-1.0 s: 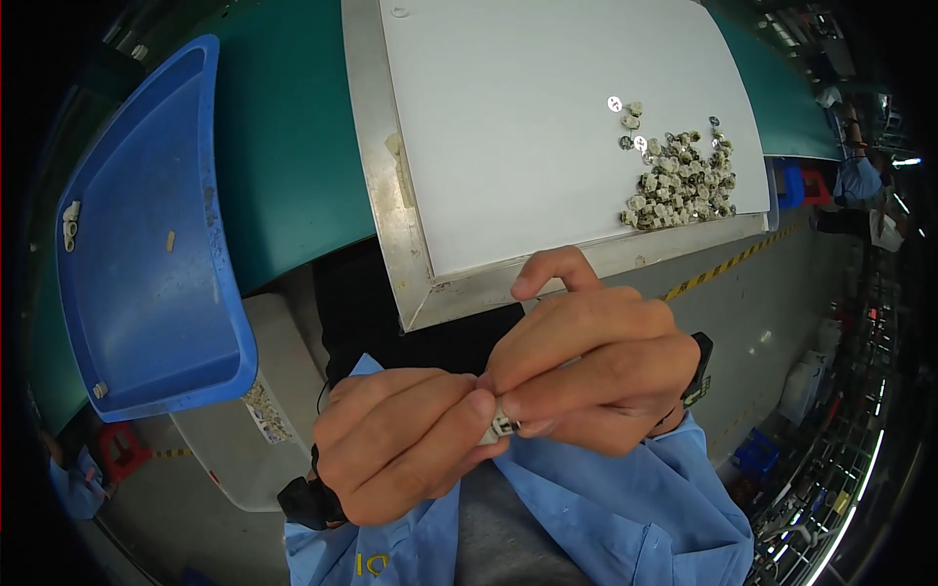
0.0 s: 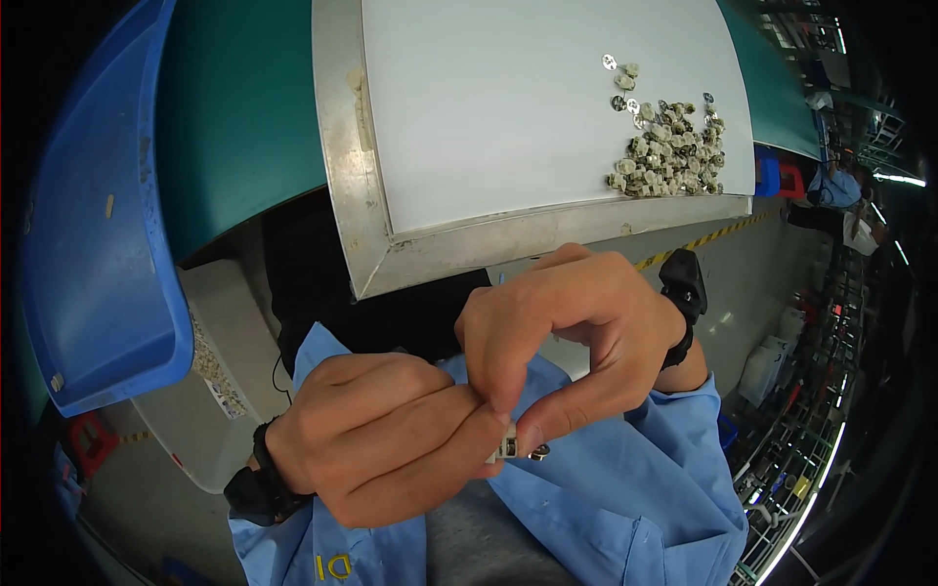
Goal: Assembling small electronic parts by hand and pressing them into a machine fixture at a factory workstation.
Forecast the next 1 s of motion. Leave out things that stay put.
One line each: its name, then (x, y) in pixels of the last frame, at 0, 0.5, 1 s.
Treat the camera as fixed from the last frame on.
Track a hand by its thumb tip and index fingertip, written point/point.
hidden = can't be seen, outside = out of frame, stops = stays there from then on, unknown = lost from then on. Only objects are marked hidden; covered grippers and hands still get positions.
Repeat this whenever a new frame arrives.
small white cylindrical socket assembly: (506, 444) (454, 410) (498, 463)
left hand: (498, 435)/(492, 401) (480, 433)/(464, 403) (466, 511)/(450, 435)
right hand: (519, 447)/(502, 401) (496, 429)/(469, 393) (526, 473)/(527, 453)

